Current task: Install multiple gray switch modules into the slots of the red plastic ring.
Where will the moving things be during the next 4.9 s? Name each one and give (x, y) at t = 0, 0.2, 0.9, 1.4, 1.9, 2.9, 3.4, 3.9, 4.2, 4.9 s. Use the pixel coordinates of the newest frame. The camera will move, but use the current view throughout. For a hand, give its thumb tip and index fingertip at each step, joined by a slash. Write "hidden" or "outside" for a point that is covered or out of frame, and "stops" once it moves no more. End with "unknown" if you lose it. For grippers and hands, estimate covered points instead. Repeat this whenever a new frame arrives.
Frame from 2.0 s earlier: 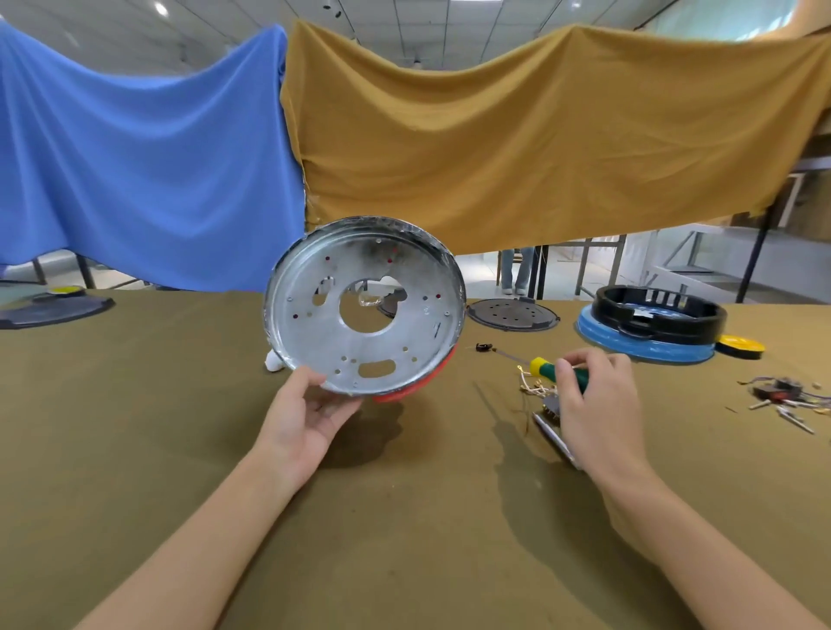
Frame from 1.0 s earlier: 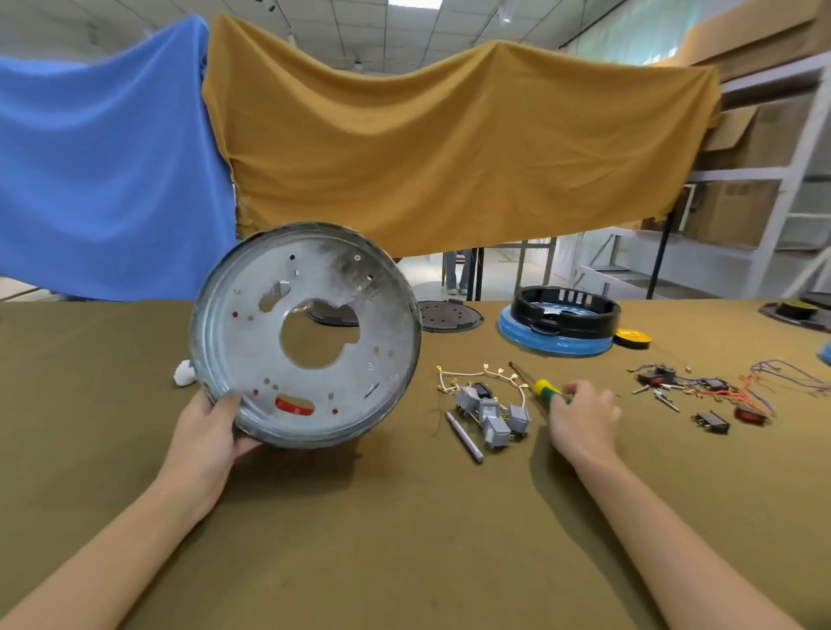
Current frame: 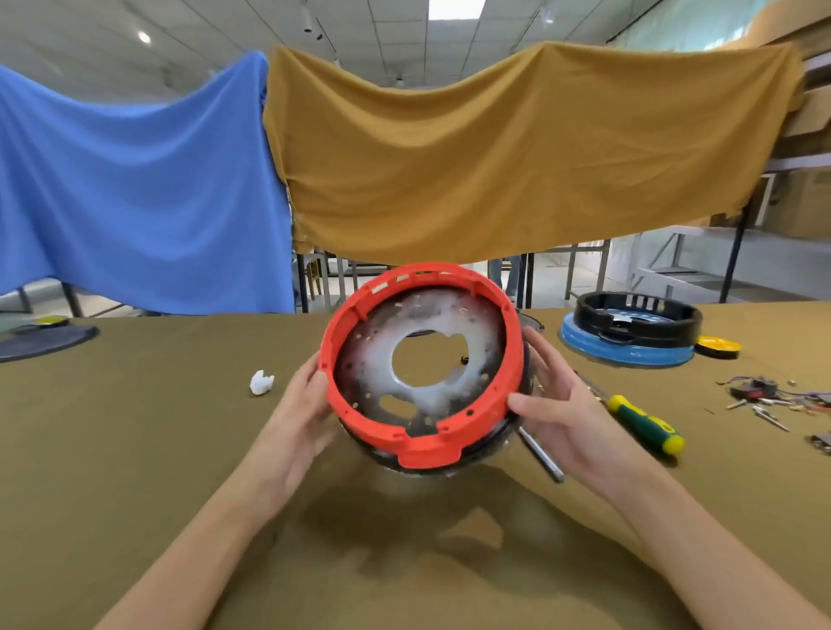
metal disc with red plastic ring: (426, 368) (422, 371) (426, 387) (413, 418) (414, 403) (409, 395) (429, 378) (416, 389) (409, 375) (418, 443)
left hand: (332, 373)/(347, 347) (351, 408)/(334, 344) (311, 368)/(356, 378) (320, 383)/(354, 409) (327, 370)/(359, 372) (314, 371)/(319, 334) (371, 381)/(400, 409) (340, 390)/(359, 391) (316, 367)/(351, 376) (329, 394)/(329, 453)
right hand: (502, 408)/(513, 332) (502, 382)/(509, 329) (533, 358)/(485, 364) (514, 390)/(475, 401) (521, 368)/(483, 363) (518, 344)/(465, 343) (462, 401)/(440, 377) (499, 392)/(477, 391) (500, 399)/(477, 385) (504, 392)/(498, 413)

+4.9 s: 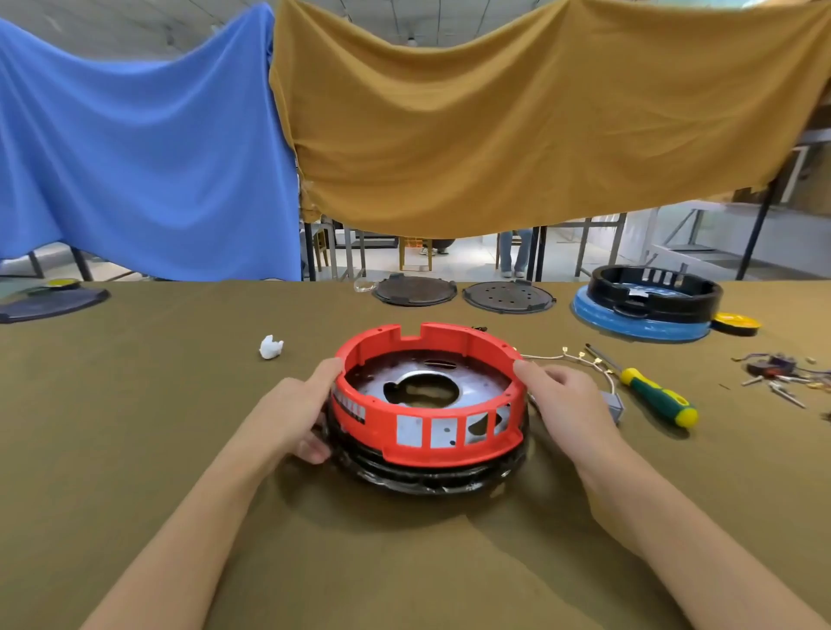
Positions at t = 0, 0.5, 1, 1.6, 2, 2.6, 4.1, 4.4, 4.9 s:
metal disc with red plastic ring: (428, 408) (425, 407) (431, 405) (431, 405) (431, 405) (433, 397) (428, 390) stops
gray switch module: (589, 417) (589, 417) (589, 417) (589, 417) (592, 418) (546, 342) (512, 376) (512, 384) (493, 419)
left hand: (339, 357)/(338, 416) (338, 350)/(336, 380) (340, 349)/(338, 375) (374, 376)/(367, 348) (403, 426)/(390, 383) (399, 413)/(391, 401) (433, 407)/(423, 400) (432, 409)/(421, 402) (433, 408)/(420, 406)
right hand: (517, 360)/(510, 381) (538, 349)/(566, 354) (578, 334)/(585, 351) (586, 371)/(573, 369) (569, 429)/(574, 403) (561, 327)/(518, 330) (515, 363)/(482, 360) (512, 371)/(483, 365) (498, 413)/(490, 401)

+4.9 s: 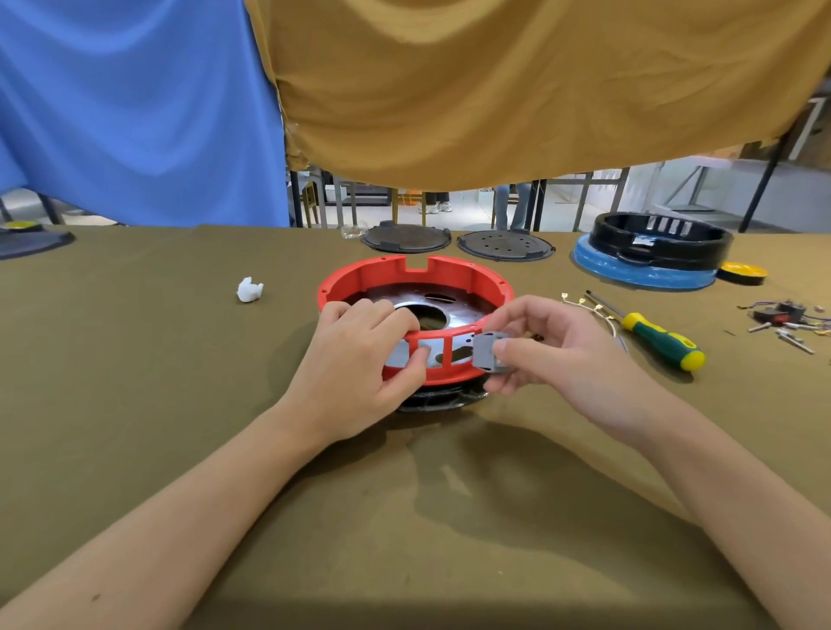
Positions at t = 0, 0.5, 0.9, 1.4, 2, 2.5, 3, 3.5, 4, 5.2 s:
gray switch module: (490, 351) (470, 351) (468, 353) (459, 359) (449, 365) (451, 365) (449, 365) (448, 364) stops
left hand: (423, 344)/(409, 344) (446, 356)/(429, 339) (453, 354)/(420, 351) (447, 355)/(410, 353) (442, 349)/(427, 351) (444, 351)/(428, 353) (444, 347)/(428, 354) (442, 342)/(426, 352) (437, 372)/(427, 343) (443, 355)/(427, 353)
right hand: (494, 350)/(486, 337) (468, 360)/(479, 339) (463, 358)/(473, 340) (477, 345)/(470, 318) (463, 350)/(462, 335) (461, 350)/(465, 337) (460, 349)/(465, 339) (454, 347)/(468, 341) (470, 368)/(465, 334) (450, 358)/(459, 341)

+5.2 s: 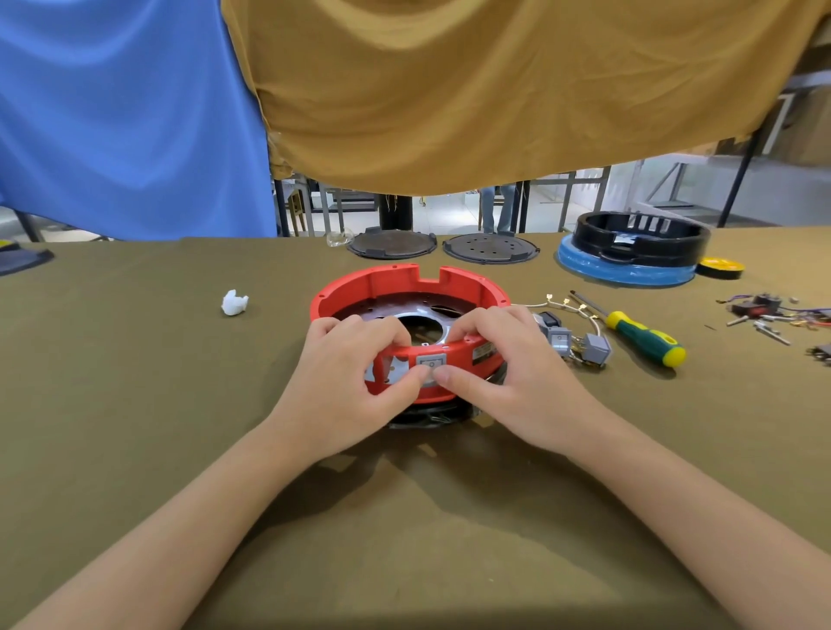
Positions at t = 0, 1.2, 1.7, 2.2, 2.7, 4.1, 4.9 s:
gray switch module: (431, 368) (463, 351) stops
gray switch module: (595, 348) (591, 304) (491, 323) (450, 356) (436, 345) (454, 352) (444, 361)
left hand: (429, 364)/(413, 362) (395, 354)/(402, 337) (425, 349)/(422, 321) (451, 363)/(444, 331) (446, 346)/(430, 345) (409, 342)/(404, 344) (425, 348)/(418, 346)
right hand: (435, 366)/(444, 348) (571, 304)/(586, 283) (504, 291)/(467, 304) (462, 323)/(439, 336) (456, 335)/(430, 364) (457, 355)/(453, 334) (427, 376)/(447, 348)

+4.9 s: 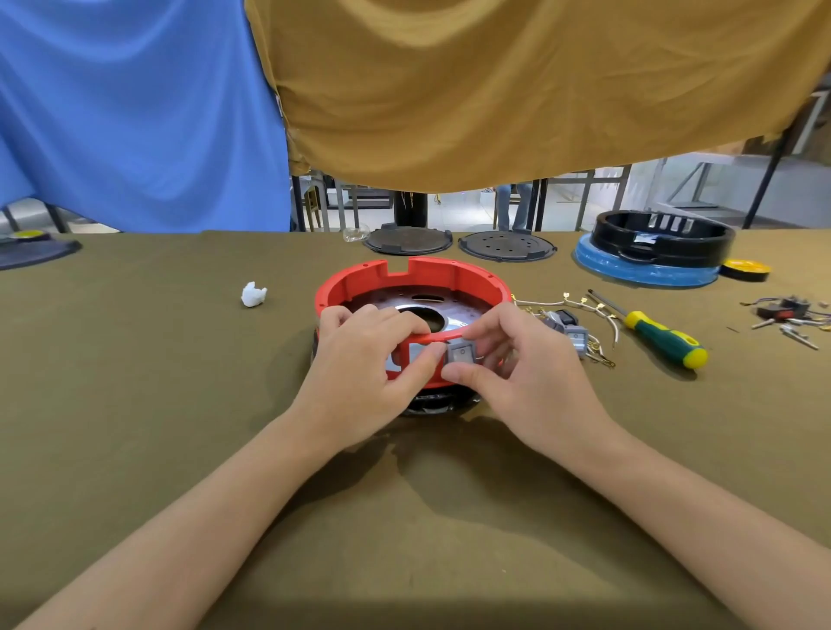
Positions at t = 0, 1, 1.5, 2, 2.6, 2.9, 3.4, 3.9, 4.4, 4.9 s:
gray switch module: (575, 338) (575, 338) (575, 338) (575, 338) (575, 338) (575, 338) (575, 338) (562, 333) (509, 305) (436, 311)
left hand: (442, 341)/(435, 339) (442, 349)/(427, 350) (441, 342)/(426, 352) (440, 370)/(428, 349) (438, 349)/(428, 349) (448, 356)/(431, 351) (447, 346)/(429, 336) (419, 335)/(417, 331) stops
right hand: (443, 369)/(464, 341) (464, 345)/(451, 324) (458, 339)/(457, 332) (463, 365)/(457, 332) (461, 339)/(456, 330) (456, 349)/(454, 330) (457, 344)/(454, 321) (558, 335)/(566, 317) (515, 305)/(501, 282) (439, 315)/(433, 289)

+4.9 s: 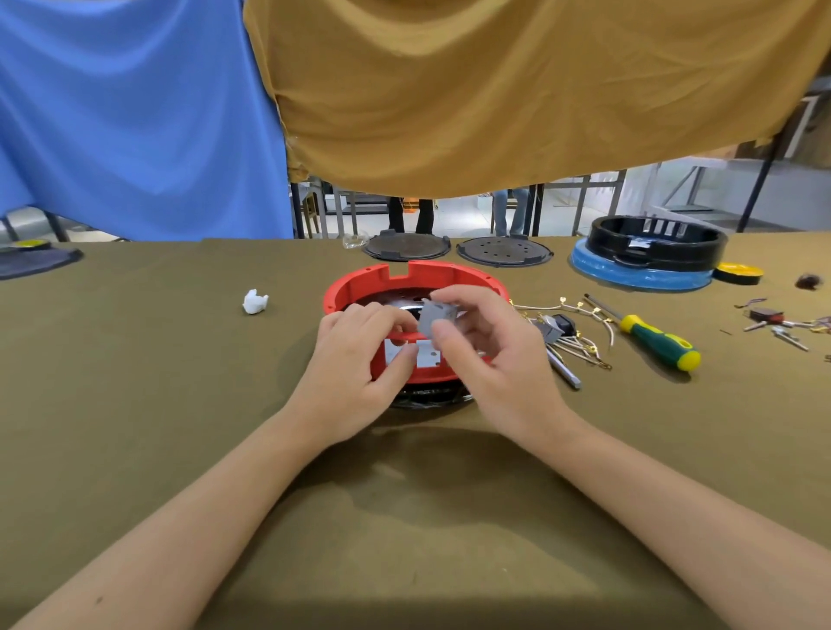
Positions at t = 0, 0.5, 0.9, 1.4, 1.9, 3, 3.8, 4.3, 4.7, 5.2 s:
gray switch module: (436, 318) (435, 330) (438, 325) (442, 324) (436, 327) (431, 337) (438, 359) stops
left hand: (415, 343)/(417, 333) (437, 345)/(435, 308) (428, 340)/(431, 304) (427, 343)/(423, 313) (434, 344)/(424, 319) (400, 316)/(417, 330) (405, 338)/(417, 331) (405, 338)/(416, 335) (428, 354)/(421, 341) (429, 353)/(419, 344)
right hand: (439, 322)/(433, 296) (446, 327)/(439, 312) (437, 339)/(431, 306) (456, 330)/(437, 303) (450, 336)/(433, 304) (452, 333)/(443, 322) (452, 348)/(444, 342) (450, 348)/(442, 344) (449, 349)/(447, 338) (445, 344)/(442, 325)

